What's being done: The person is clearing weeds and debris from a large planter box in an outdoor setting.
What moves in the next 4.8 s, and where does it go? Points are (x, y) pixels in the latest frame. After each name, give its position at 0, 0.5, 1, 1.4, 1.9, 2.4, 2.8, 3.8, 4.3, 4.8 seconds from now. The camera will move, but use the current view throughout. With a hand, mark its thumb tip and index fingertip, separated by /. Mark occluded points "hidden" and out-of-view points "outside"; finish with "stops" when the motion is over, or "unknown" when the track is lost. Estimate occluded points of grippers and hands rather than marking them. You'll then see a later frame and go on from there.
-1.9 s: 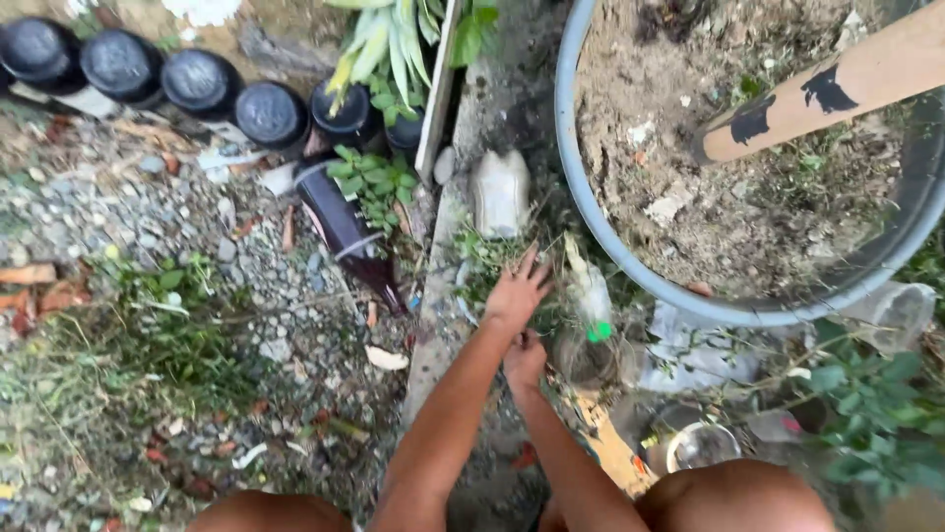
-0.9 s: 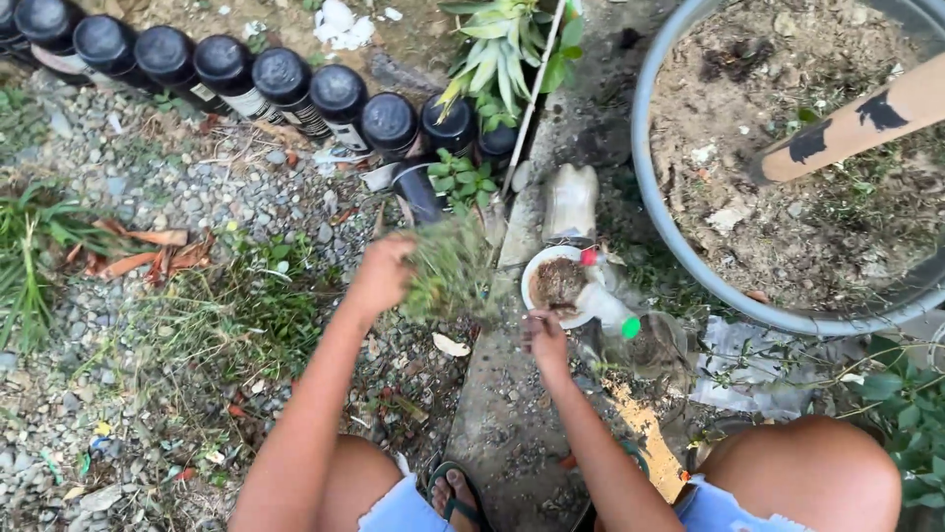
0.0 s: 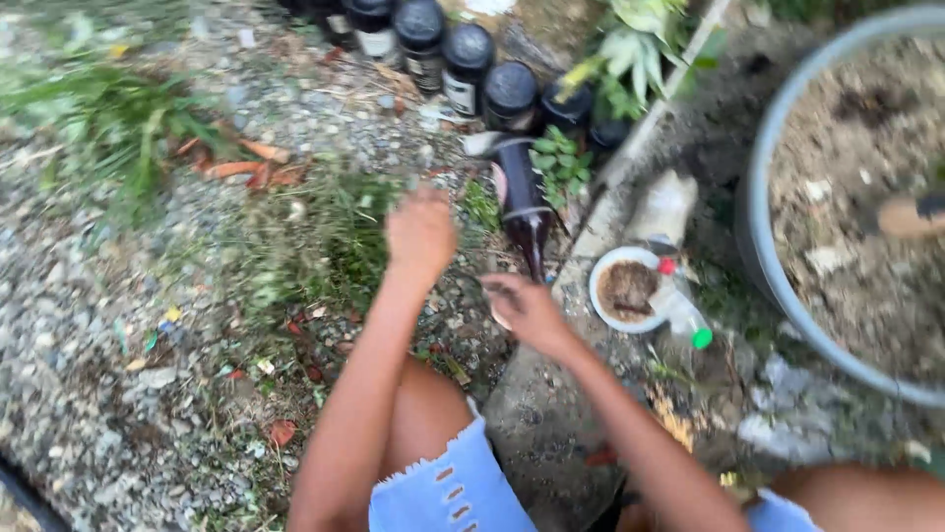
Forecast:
long leafy weed stem: (783, 402) (808, 425) (811, 432) (793, 404) (729, 337) (703, 346) (701, 339) (694, 305) (350, 252) (347, 247)
left hand: (439, 224)/(438, 201) (701, 412)/(711, 400) (722, 413)/(728, 383) (694, 369)/(688, 295) (647, 294)/(594, 258) (632, 319)/(627, 286) (605, 286)/(605, 289) (604, 284)/(594, 273) (262, 302)/(272, 303) (333, 302)/(318, 308)
right hand: (491, 296)/(484, 278) (765, 456)/(790, 405) (750, 417)/(761, 424) (700, 361)/(721, 320) (629, 283)/(633, 242) (621, 318)/(630, 313) (740, 339)/(779, 330) (864, 321)/(842, 313) (423, 197)/(415, 187) (402, 316)/(396, 266)

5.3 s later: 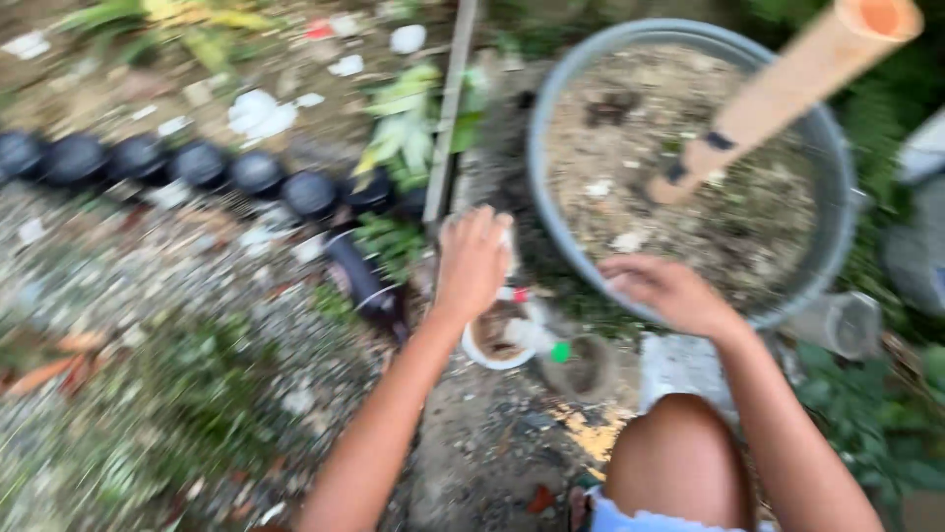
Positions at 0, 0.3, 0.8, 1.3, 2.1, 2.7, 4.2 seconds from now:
left hand: (507, 250)/(507, 217) (633, 276)/(629, 246) (578, 229)/(586, 224) (589, 216)/(594, 220) (596, 228)/(599, 232) (601, 286)/(602, 274) (638, 268)/(638, 264)
right hand: (619, 287)/(605, 268) (704, 297)/(707, 287) (661, 281)/(665, 268) (646, 280)/(669, 265) (640, 283)/(656, 254) (642, 291)/(649, 250) (661, 279)/(687, 259)

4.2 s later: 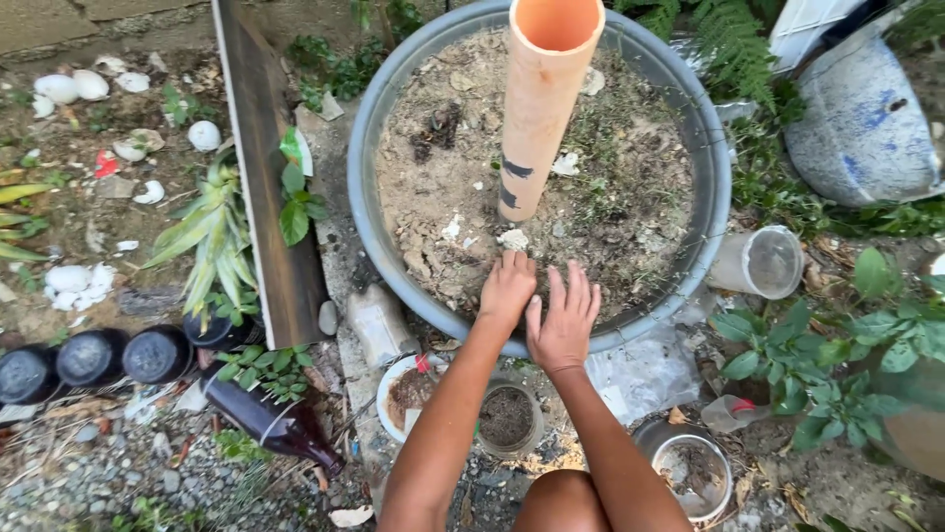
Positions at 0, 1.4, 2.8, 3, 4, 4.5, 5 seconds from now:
left hand: (525, 275)/(524, 269) (454, 247)/(452, 250) (350, 433)/(348, 415) (390, 419)/(392, 402) (459, 312)/(449, 299) (462, 290)/(447, 281) (462, 288)/(449, 277)
right hand: (537, 299)/(555, 267) (546, 294)/(561, 266) (519, 314)/(512, 301) (549, 319)/(543, 310) (485, 331)/(476, 320) (506, 311)/(506, 309) (526, 372)/(523, 369)

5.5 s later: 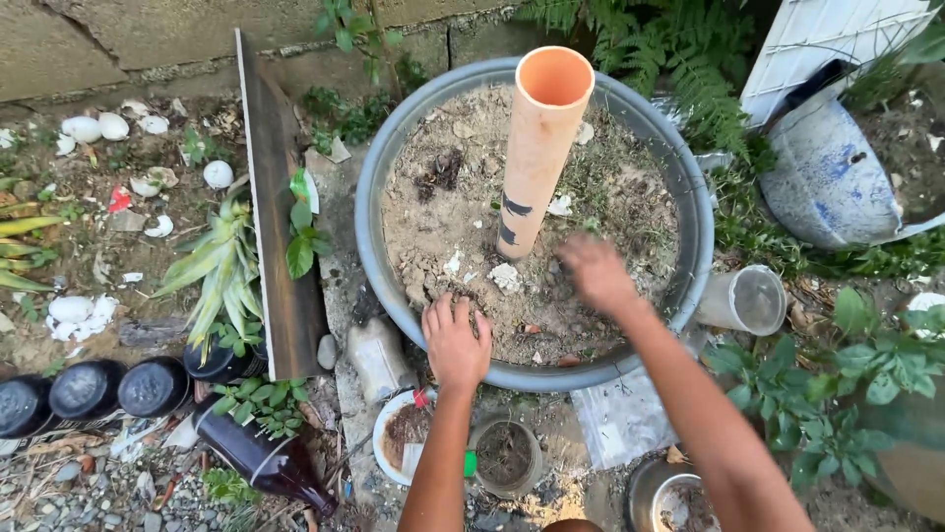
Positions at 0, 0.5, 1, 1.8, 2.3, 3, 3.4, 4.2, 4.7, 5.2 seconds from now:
handful of thin green weeds: (602, 210) (602, 210) (602, 210) (604, 204) (592, 199) (698, 216) (623, 273) (619, 327) (665, 298) (641, 231)
left hand: (479, 313)/(465, 300) (481, 310)/(467, 298) (567, 339)/(547, 314) (560, 340)/(542, 320) (559, 340)/(540, 318) (555, 347)/(540, 325) (547, 350)/(533, 328) (548, 341)/(534, 327) stops
right hand: (581, 261)/(564, 243) (602, 252)/(600, 247) (653, 278)/(656, 283) (596, 200)/(588, 169) (590, 196)/(604, 201) (701, 221)/(710, 240) (647, 279)/(642, 274) (639, 337)/(643, 337) (687, 307)/(694, 306) (645, 246)/(641, 240)

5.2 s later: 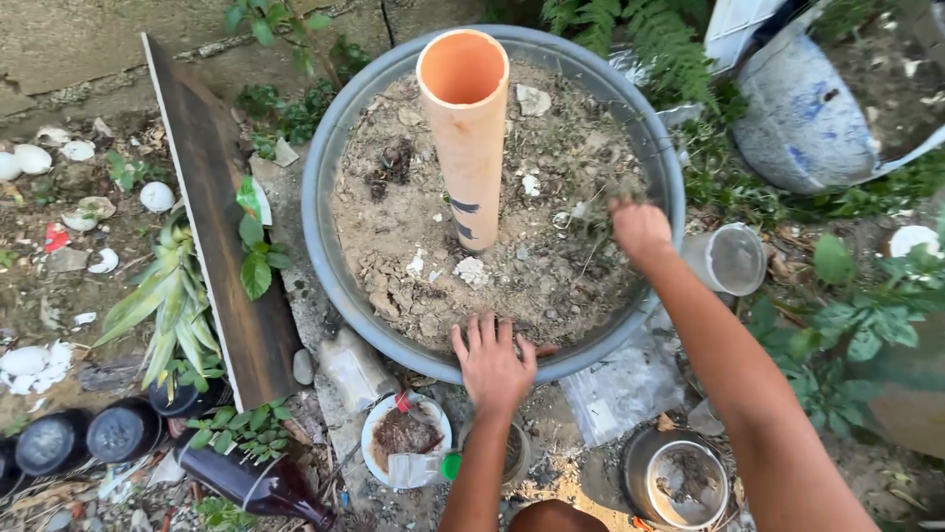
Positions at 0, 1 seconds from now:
handful of thin green weeds: (617, 204) (712, 191)
right hand: (623, 220)/(618, 213) (719, 210)/(728, 217)

